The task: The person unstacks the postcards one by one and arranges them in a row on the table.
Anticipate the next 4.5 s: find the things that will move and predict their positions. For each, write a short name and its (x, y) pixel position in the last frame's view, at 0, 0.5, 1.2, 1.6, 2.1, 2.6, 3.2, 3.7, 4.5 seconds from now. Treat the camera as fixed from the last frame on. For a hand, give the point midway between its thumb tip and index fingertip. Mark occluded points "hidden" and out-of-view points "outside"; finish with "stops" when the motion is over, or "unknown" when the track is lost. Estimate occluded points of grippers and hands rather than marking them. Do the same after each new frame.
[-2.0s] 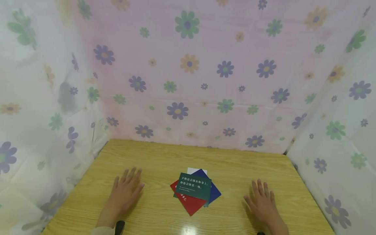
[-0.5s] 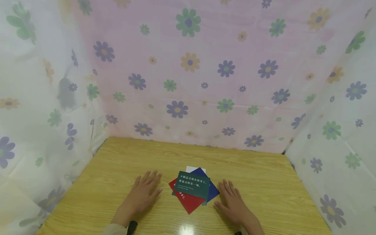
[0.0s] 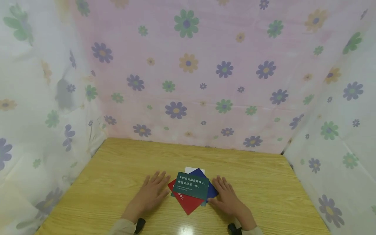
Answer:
left hand: (166, 183) (171, 185) (174, 184) (175, 183) unknown
right hand: (207, 188) (204, 188) (203, 188) (203, 189) (202, 189) (201, 190) stops

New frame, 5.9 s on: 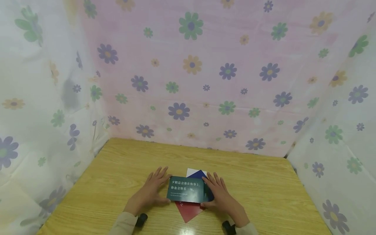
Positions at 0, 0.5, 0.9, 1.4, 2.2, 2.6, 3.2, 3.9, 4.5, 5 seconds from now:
dark green postcard with horizontal text: (186, 189) (187, 183) (190, 175) (195, 166) (198, 159) stops
red postcard: (187, 209) (187, 209) (187, 209) (187, 209) (187, 209) (187, 209) (187, 209) (187, 209) (189, 198) (189, 200)
left hand: (167, 187) (168, 181) (173, 173) (178, 164) (182, 157) (182, 157) (183, 157) (183, 158) (177, 178) (176, 179)
right hand: (198, 190) (199, 184) (201, 176) (205, 167) (208, 159) (207, 160) unknown

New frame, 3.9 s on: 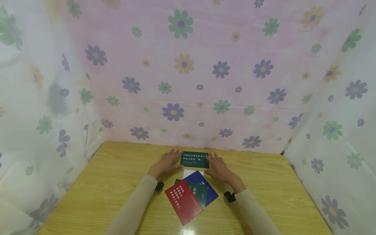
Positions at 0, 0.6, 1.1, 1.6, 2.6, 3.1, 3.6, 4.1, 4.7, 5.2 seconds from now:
red postcard: (184, 202) (183, 203) (182, 203) (183, 202) (186, 205) (189, 207) stops
left hand: (179, 159) (173, 180) (173, 180) (173, 180) (173, 198) (173, 204) stops
right hand: (201, 163) (188, 194) (183, 203) (185, 201) (189, 207) (199, 206) (201, 211) (202, 212) (203, 209) (202, 207)

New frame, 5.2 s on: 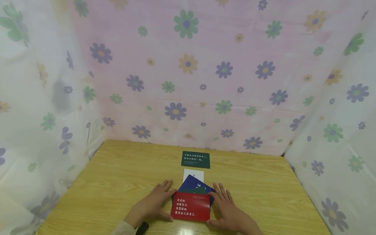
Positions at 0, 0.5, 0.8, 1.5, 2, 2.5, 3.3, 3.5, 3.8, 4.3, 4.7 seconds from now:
red postcard: (191, 206) (192, 207) (194, 204) (201, 194) (206, 189) (209, 188) (212, 185) (212, 185) (213, 183) (217, 175) (219, 169)
left hand: (173, 205) (172, 204) (175, 203) (183, 191) (187, 186) (191, 184) (193, 181) (194, 181) (195, 179) (200, 172) (203, 167)
right hand: (203, 207) (205, 206) (207, 205) (214, 195) (218, 192) (221, 191) (223, 189) (223, 188) (225, 185) (228, 178) (229, 172)

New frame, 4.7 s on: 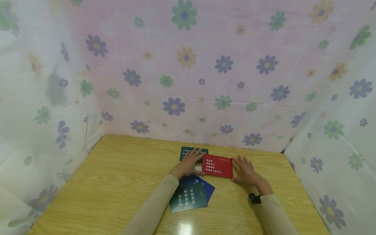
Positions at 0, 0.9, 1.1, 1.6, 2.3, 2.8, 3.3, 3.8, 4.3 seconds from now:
red postcard: (217, 166) (222, 158) stops
dark green postcard with sideways text: (189, 196) (189, 196) (189, 196) (189, 196) (189, 196) (189, 196) (189, 196) (187, 189) (190, 187)
left hand: (201, 163) (206, 156) (206, 156) (207, 156) (206, 155) (198, 162) (185, 177) (173, 191) (168, 193)
right hand: (228, 169) (231, 160) (231, 159) (231, 160) (232, 159) (220, 168) (197, 189) (195, 191) (199, 196)

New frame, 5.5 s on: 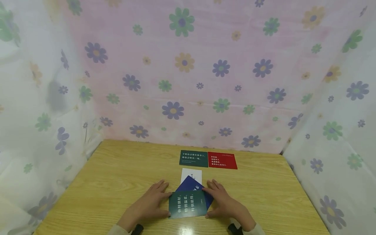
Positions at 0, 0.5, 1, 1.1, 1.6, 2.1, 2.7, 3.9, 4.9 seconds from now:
dark green postcard with sideways text: (187, 203) (188, 204) (187, 206) (187, 206) (187, 207) (185, 206) (184, 206) (180, 198) (176, 188)
left hand: (168, 203) (167, 205) (167, 205) (167, 206) (168, 207) (167, 206) (166, 206) (161, 198) (157, 187)
right hand: (199, 202) (200, 202) (200, 203) (200, 203) (200, 203) (198, 204) (198, 204) (194, 199) (189, 189)

